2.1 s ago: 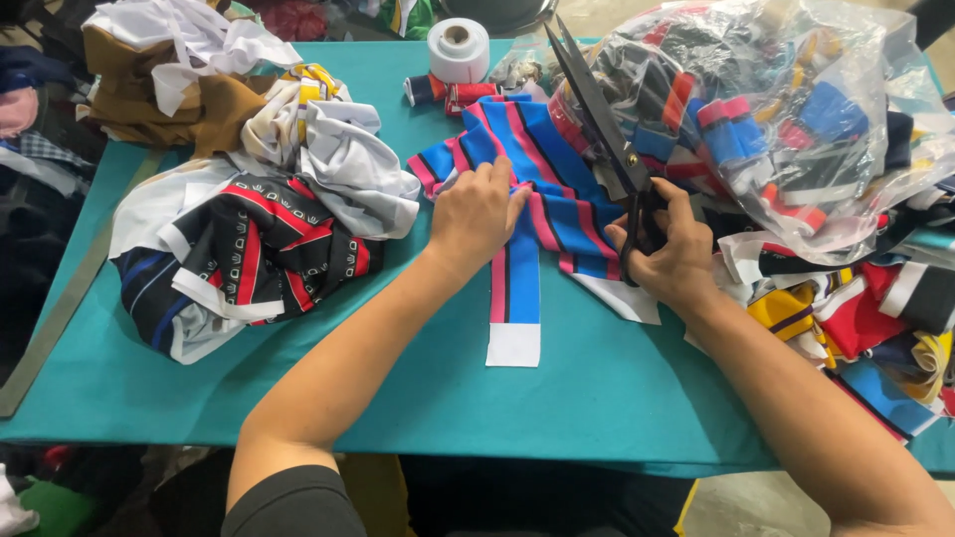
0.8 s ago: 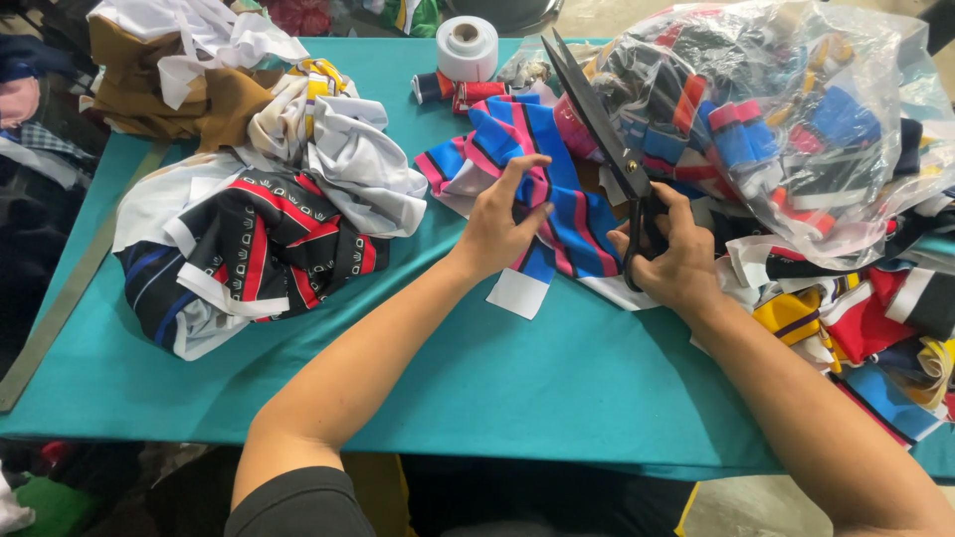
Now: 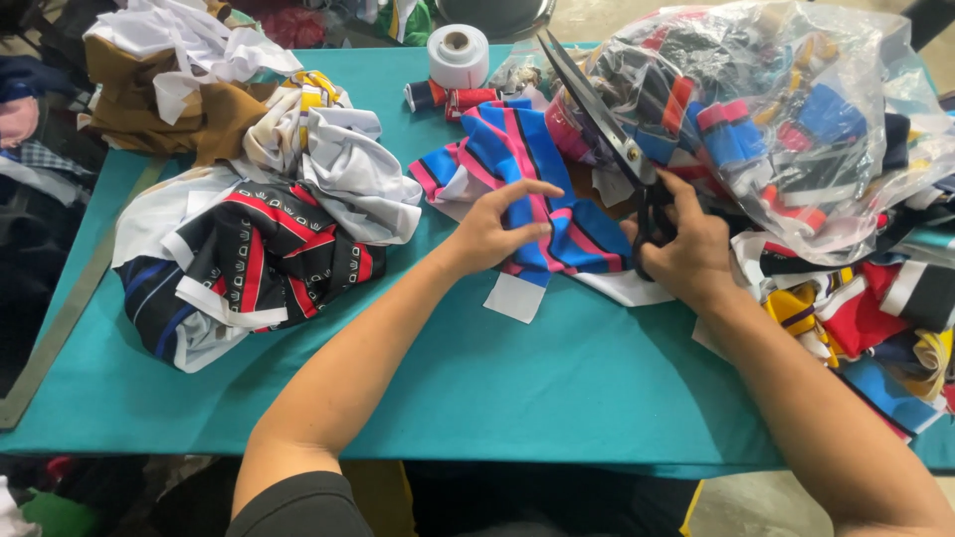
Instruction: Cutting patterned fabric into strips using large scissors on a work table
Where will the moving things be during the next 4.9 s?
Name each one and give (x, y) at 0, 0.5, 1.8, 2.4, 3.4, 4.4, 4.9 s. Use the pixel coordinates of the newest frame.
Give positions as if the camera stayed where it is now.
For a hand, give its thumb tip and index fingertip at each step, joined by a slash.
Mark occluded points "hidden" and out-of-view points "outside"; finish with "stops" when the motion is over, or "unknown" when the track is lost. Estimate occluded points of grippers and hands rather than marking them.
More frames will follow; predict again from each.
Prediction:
large black tailor's scissors: (633, 157) (615, 147) (621, 162) (620, 161) (620, 156) (630, 159) (578, 219)
blue, pink and black striped fabric: (534, 189) (523, 193) (527, 188) (526, 186) (524, 185) (521, 185) (512, 181)
left hand: (554, 225)/(563, 187) (538, 229)/(552, 200) (533, 200)/(548, 171) (546, 214)/(565, 210) (544, 238)/(567, 202) (538, 212)/(562, 194) (532, 183)/(553, 177)
right hand: (628, 225)/(655, 174) (648, 231)/(657, 165) (608, 221)/(636, 182) (610, 224)/(637, 182) (611, 222)/(639, 181) (609, 225)/(654, 161) (576, 282)/(581, 219)

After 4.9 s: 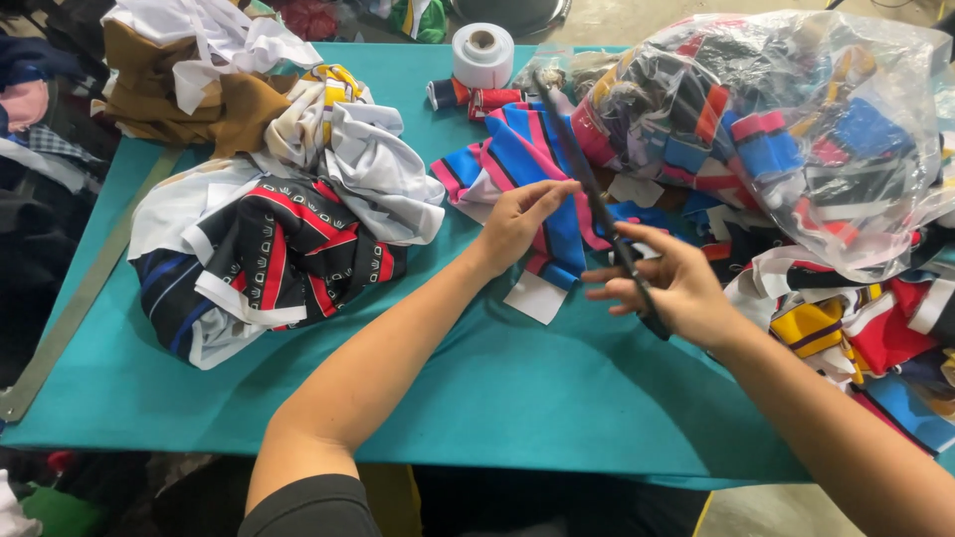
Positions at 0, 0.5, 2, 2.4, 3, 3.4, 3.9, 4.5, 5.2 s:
large black tailor's scissors: (607, 227) (579, 250) (622, 299) (599, 295) (594, 291) (593, 292) (592, 293) (592, 292) (611, 315)
left hand: (559, 188)/(581, 183) (574, 197)/(585, 202) (565, 216)/(564, 162) (569, 224)/(560, 155) (576, 228)/(556, 149) (576, 230)/(553, 147) (576, 233)/(554, 147) (577, 239)/(555, 146) (534, 169)/(551, 150)
right hand: (604, 291)/(609, 227) (579, 325)/(565, 274) (705, 353)/(611, 326) (654, 334)/(587, 309) (604, 324)/(575, 312) (595, 328)/(574, 313) (584, 337)/(573, 313) (586, 327)/(573, 313) (613, 376)/(602, 340)

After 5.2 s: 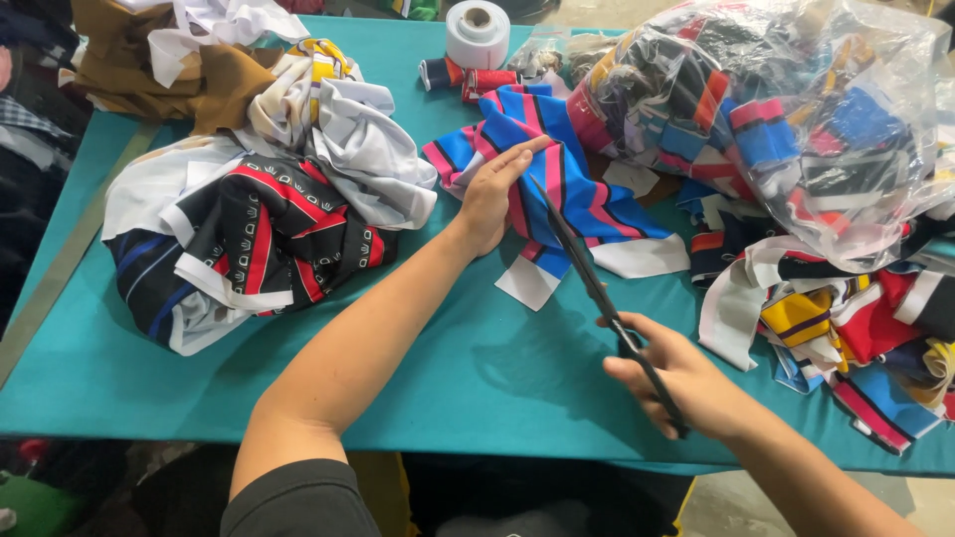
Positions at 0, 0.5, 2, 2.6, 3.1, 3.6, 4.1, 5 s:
large black tailor's scissors: (604, 303) (703, 300) (594, 193) (602, 207) (603, 185) (673, 150) (602, 219) (595, 259)
left hand: (529, 153)/(546, 135) (545, 169)/(559, 154) (595, 230)/(591, 180) (585, 208)/(589, 191) (561, 210)/(564, 145) (562, 200)/(589, 181) (553, 169)/(573, 184) (571, 192)/(579, 204)
right hand: (606, 364)/(595, 328) (712, 416)/(735, 315) (616, 249)/(622, 192) (613, 278)/(613, 238) (603, 254)/(623, 208) (640, 222)/(679, 182) (629, 294)/(591, 241) (654, 344)/(580, 287)

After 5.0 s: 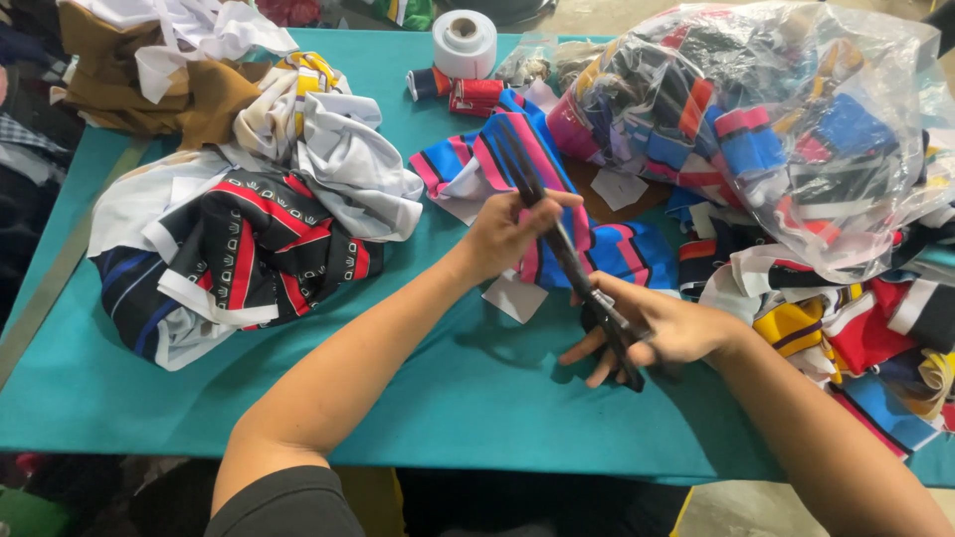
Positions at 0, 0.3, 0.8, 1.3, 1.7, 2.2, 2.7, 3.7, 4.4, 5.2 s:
large black tailor's scissors: (577, 276) (601, 268) (624, 263) (579, 278) (571, 275) (572, 276) (571, 276) (564, 278) (563, 281) (568, 272)
left hand: (556, 207)/(565, 218) (512, 170)/(508, 130) (502, 166)/(492, 121) (511, 177)/(496, 119) (539, 205)/(518, 121) (554, 209)/(526, 116) (552, 211)/(523, 117) (532, 167)/(523, 118) (529, 190)/(509, 112) (550, 207)/(519, 114)
right hand: (636, 365)/(565, 304) (710, 322)/(585, 261) (753, 278)/(607, 286) (673, 311)/(568, 274) (618, 335)/(554, 279) (585, 353)/(552, 300) (586, 350)/(551, 304) (570, 362)/(547, 302) (592, 354)/(544, 303) (587, 348)/(550, 300)

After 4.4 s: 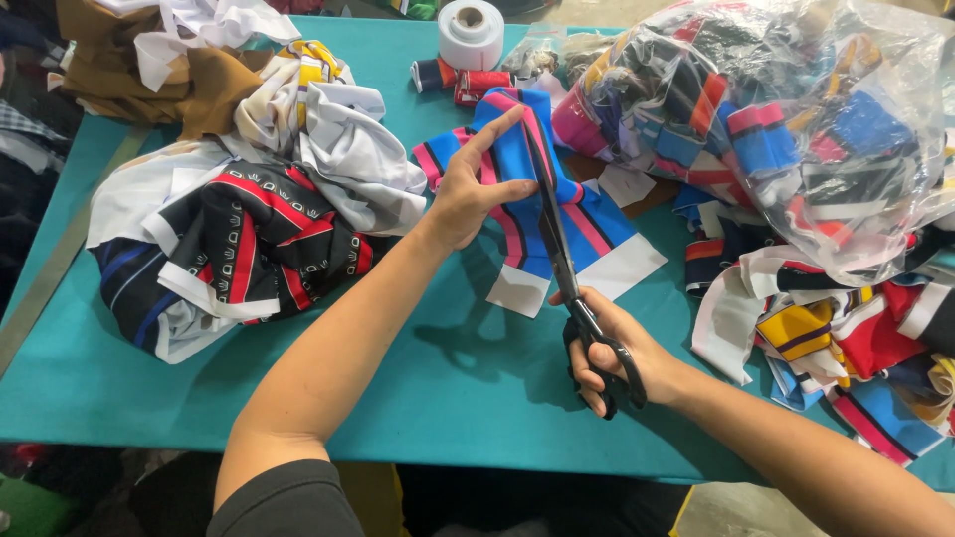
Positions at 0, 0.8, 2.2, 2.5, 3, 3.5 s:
left hand: (532, 186)/(513, 104) (553, 203)/(523, 107) (565, 218)/(532, 109) (565, 222)/(530, 112) (563, 227)/(529, 119) (564, 236)/(535, 127)
right hand: (595, 354)/(546, 301) (589, 347)/(552, 297) (576, 335)/(557, 287) (576, 335)/(556, 285) (570, 330)/(555, 285) (574, 325)/(558, 283)

